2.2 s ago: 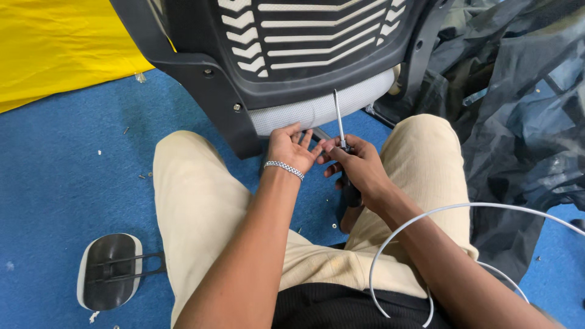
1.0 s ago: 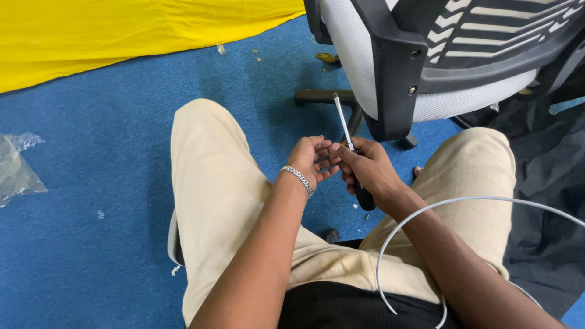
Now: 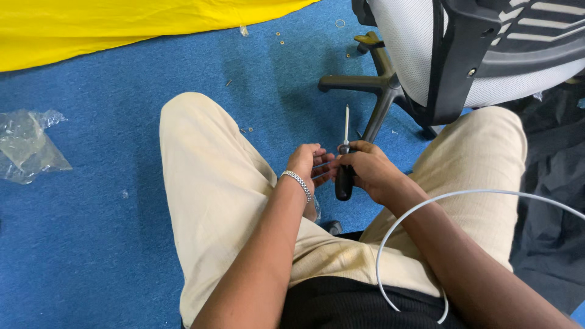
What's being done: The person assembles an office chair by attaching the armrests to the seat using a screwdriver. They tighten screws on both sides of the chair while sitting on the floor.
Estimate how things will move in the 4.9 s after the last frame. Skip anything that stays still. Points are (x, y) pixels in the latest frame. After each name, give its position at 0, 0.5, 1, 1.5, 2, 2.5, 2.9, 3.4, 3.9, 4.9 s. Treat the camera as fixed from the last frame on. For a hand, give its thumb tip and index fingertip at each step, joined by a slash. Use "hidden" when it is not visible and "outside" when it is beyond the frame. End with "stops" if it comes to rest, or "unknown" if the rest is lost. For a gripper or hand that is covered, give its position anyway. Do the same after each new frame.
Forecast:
black-handled screwdriver: (346, 155) (347, 158) (353, 157) (339, 148) (330, 143) (319, 136) (310, 130) (303, 128) (313, 127) (318, 132)
left hand: (316, 144)/(324, 151) (325, 144)/(330, 149) (320, 145)/(329, 149) (306, 142)/(314, 145) (292, 143)/(301, 142) (280, 134)/(289, 134) (264, 117)/(271, 119) (258, 125)/(261, 128) (269, 137)/(267, 138) (279, 138)/(260, 134)
right hand: (339, 157)/(337, 150) (341, 157)/(338, 155) (339, 142)/(333, 152) (330, 131)/(316, 141) (320, 133)/(310, 134) (310, 126)/(302, 124) (302, 117)/(294, 120) (291, 120)/(288, 123) (301, 122)/(296, 130) (308, 127)/(302, 134)

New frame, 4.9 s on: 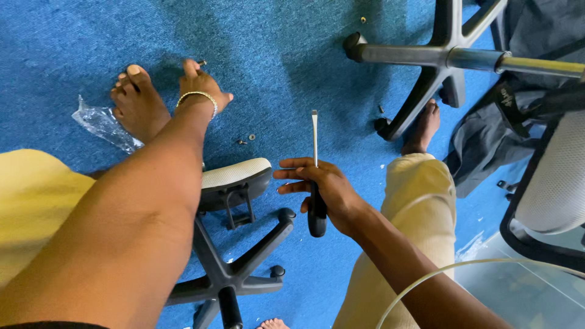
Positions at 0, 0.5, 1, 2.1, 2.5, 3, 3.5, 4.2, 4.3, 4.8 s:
black-handled screwdriver: (316, 177) (320, 176) (323, 177) (379, 277) (428, 328) outside outside outside outside outside
mesh office chair: (544, 133) (544, 133) (544, 133) (544, 133) (544, 133) (544, 133) (544, 133) (544, 133) (544, 133) outside
metal screw: (201, 63) (180, 60) hidden hidden (373, 159) (374, 175) (444, 198) (373, 183) (370, 186) hidden
left hand: (232, 97)/(195, 78) (214, 72)/(189, 52) (235, 82)/(217, 67) (348, 215)/(349, 206) (402, 259)/(401, 250) outside outside outside outside outside
right hand: (301, 170)/(285, 165) (304, 168)/(286, 163) (308, 168)/(291, 161) (373, 258)/(365, 229) (428, 311)/(412, 274) outside outside outside outside outside

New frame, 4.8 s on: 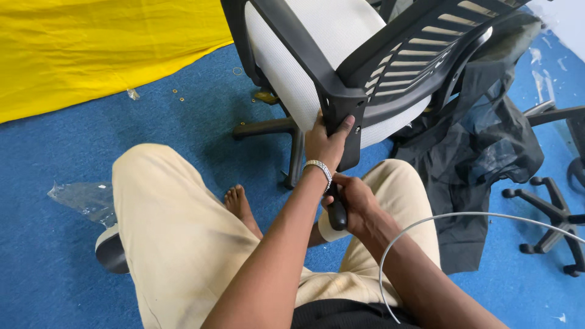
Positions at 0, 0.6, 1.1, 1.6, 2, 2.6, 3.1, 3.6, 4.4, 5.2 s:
black-handled screwdriver: (335, 203) (329, 198) (319, 197) (311, 189) (312, 179) (309, 171) (298, 188) (301, 194) (300, 199) (300, 185)
mesh office chair: (352, 64) (357, 75) (368, 103) stops
left hand: (356, 114)/(329, 105) (335, 115)/(338, 111) (288, 190)/(293, 193) (279, 183)/(286, 191) (283, 167)/(287, 175) (272, 177)/(274, 180) (273, 178)/(272, 182) (273, 177)/(272, 179) (271, 177)/(271, 181) (283, 180)/(285, 183)
right hand: (332, 174)/(324, 179) (321, 183)/(315, 189) (301, 190)/(302, 196) (303, 189)/(299, 189) (303, 180)/(299, 177) (300, 173)/(298, 169) (292, 194)/(288, 181) (299, 198)/(291, 183) (299, 201)/(294, 195) (288, 183)/(284, 182)

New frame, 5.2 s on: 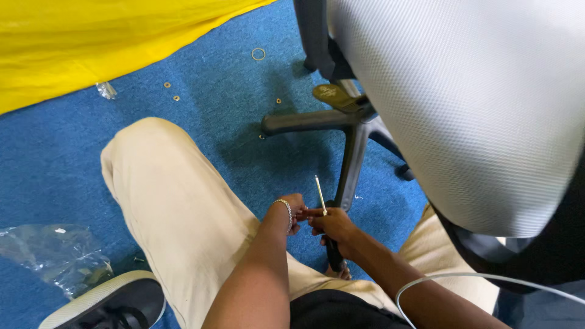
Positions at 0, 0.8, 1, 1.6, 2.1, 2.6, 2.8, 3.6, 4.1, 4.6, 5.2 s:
black-handled screwdriver: (327, 224) outside outside (367, 312) (404, 246) (423, 220) (428, 225) (524, 145) (499, 170) (544, 170) (560, 149)
mesh office chair: (462, 114) (462, 114) (462, 114) (462, 114) (462, 114) (462, 114) (462, 114) outside outside outside outside
metal screw: hidden hidden hidden hidden (336, 211) (364, 192) (363, 205) hidden hidden hidden hidden
left hand: (300, 206)/(302, 211) (318, 295)/(327, 311) (316, 296)/(329, 305) (311, 245)/(324, 256) (346, 211)/(344, 197) (374, 195)/(377, 181) (362, 194)/(367, 182) (436, 106)/(378, 93) (286, 78)/(305, 108) (448, 40)/(427, 55) outside
right hand: (309, 219)/(303, 215) outside outside (335, 302)/(326, 302) (373, 228)/(368, 222) (392, 206)/(397, 205) (403, 211)/(405, 212) (517, 108)/(501, 99) (483, 139)/(460, 133) (543, 130)/(522, 121) (584, 97)/(564, 88)

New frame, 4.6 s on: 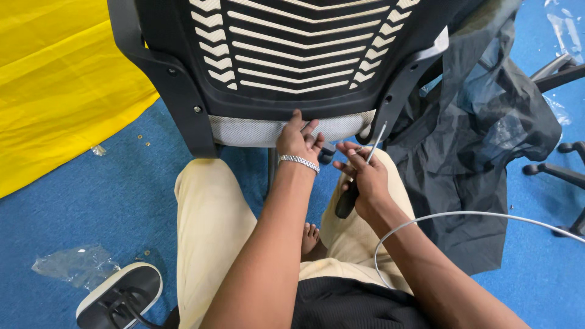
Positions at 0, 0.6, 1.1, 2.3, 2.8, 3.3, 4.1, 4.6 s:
black-handled screwdriver: (362, 171) (363, 159) (359, 155) (356, 169) (355, 165) (377, 153) (388, 145) (379, 147)
mesh office chair: (292, 73) (293, 76) (296, 80) (286, 107) (291, 109) (288, 106) (299, 100) (296, 104)
metal screw: (345, 148) (369, 135) (366, 132) (347, 147) (342, 143) (352, 139) (363, 130) (357, 131)
left hand: (298, 114)/(302, 116) (242, 91)/(250, 104) (239, 98)/(245, 118) (193, 145)/(208, 162) (184, 157)/(202, 176) (293, 160)/(300, 152) (332, 115)/(345, 142) (312, 126)/(328, 153)
right hand: (352, 151)/(347, 147) (361, 132)/(359, 126) (357, 130)/(359, 124) (342, 147)/(332, 142) (337, 145)/(325, 141) (350, 147)/(341, 146) (367, 137)/(362, 133) (360, 134)/(355, 135)

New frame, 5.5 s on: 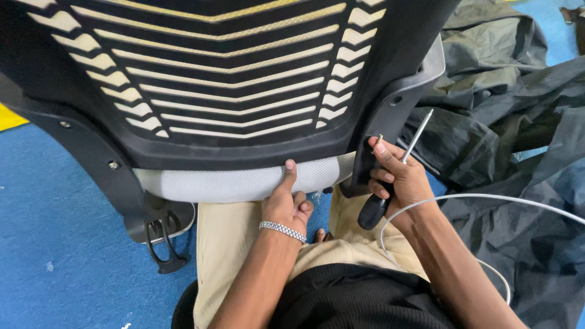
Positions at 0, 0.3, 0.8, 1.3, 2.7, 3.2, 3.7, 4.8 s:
black-handled screwdriver: (397, 169) (398, 170) (415, 184) (421, 189) (416, 189) (419, 180) (409, 178) (411, 174)
mesh office chair: (233, 114) (240, 126) (238, 110) (240, 101) (231, 98) (237, 97) stops
metal screw: (379, 139) (382, 140) (388, 156) (386, 158) (376, 156) (400, 155) hidden hidden
left hand: (291, 161)/(294, 174) (295, 168)/(303, 189) (334, 140)/(330, 166) (357, 123)/(366, 151) (345, 124)/(348, 138) (356, 124)/(353, 143) (358, 123)/(351, 150) (355, 131)/(349, 142)
right hand: (379, 144)/(372, 143) (381, 145)/(376, 144) (388, 162)/(388, 161) (386, 168)/(389, 161) (380, 166)/(384, 166) (402, 160)/(401, 151) (356, 163)/(385, 179) (362, 164)/(385, 169)

